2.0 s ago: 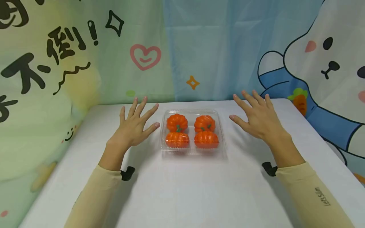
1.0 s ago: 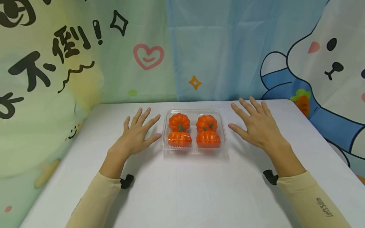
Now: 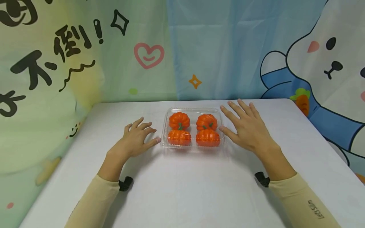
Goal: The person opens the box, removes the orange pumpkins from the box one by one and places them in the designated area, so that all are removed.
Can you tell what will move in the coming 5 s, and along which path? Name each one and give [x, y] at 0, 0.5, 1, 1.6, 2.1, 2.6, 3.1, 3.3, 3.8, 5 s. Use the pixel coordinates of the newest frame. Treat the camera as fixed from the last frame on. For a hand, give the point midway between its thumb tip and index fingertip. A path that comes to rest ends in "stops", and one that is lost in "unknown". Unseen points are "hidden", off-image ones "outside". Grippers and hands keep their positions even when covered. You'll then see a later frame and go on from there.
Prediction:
left hand: [163, 135] [164, 138] [164, 139] [165, 143] [165, 143] [166, 144] [165, 141] [165, 142] [167, 142] [168, 142]
right hand: [224, 118] [214, 122] [202, 126] [183, 134] [175, 139] [173, 146] [176, 146] [176, 145] [178, 142] [182, 139]

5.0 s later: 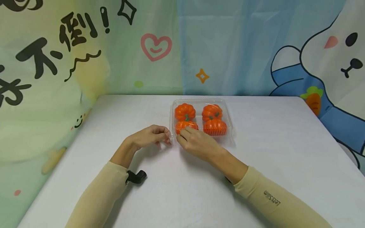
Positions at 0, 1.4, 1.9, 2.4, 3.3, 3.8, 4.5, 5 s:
right hand: [188, 135] [190, 127] [191, 128] [210, 127] [225, 131] [230, 132] [230, 127] [231, 125]

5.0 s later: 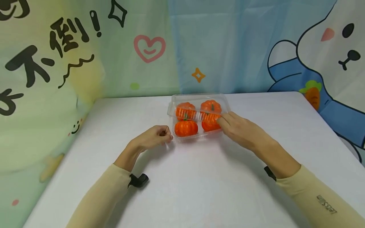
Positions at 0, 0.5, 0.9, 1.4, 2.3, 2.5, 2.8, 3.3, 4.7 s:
clear plastic clamshell box: [199, 117] [200, 117] [199, 119] [197, 120] [194, 120] [194, 120] [193, 120] [193, 120] [193, 124]
left hand: [175, 138] [174, 138] [173, 139] [169, 142] [167, 146] [165, 146] stops
right hand: [228, 124] [234, 111] [235, 100] [234, 94] [226, 97] [224, 96] [222, 97] [221, 98] [217, 110]

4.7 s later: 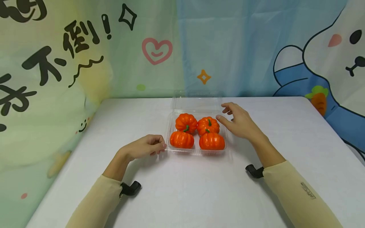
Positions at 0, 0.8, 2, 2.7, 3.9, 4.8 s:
small orange pumpkin: [212, 141] [214, 141] [210, 138] [220, 115] [233, 105] [239, 104]
right hand: [223, 113] [218, 130] [216, 135] [226, 116] [238, 108] [245, 106]

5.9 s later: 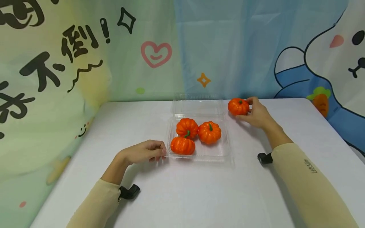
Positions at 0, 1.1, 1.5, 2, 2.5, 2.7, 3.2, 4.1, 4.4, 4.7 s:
right hand: [244, 109] [244, 111] [243, 110] [239, 108] [233, 111] [231, 114] [224, 123] [215, 133] stops

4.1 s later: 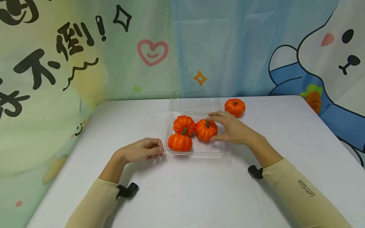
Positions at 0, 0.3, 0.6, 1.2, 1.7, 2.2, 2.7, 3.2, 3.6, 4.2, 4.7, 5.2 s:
small orange pumpkin: [206, 130] [206, 131] [206, 132] [207, 126] [206, 123] [210, 118] [217, 113] [225, 110] [231, 110] [241, 109] [248, 111] [252, 114]
right hand: [212, 130] [212, 130] [211, 131] [211, 127] [209, 124] [214, 119] [221, 113] [230, 111] [235, 112] [245, 111] [251, 112] [255, 114]

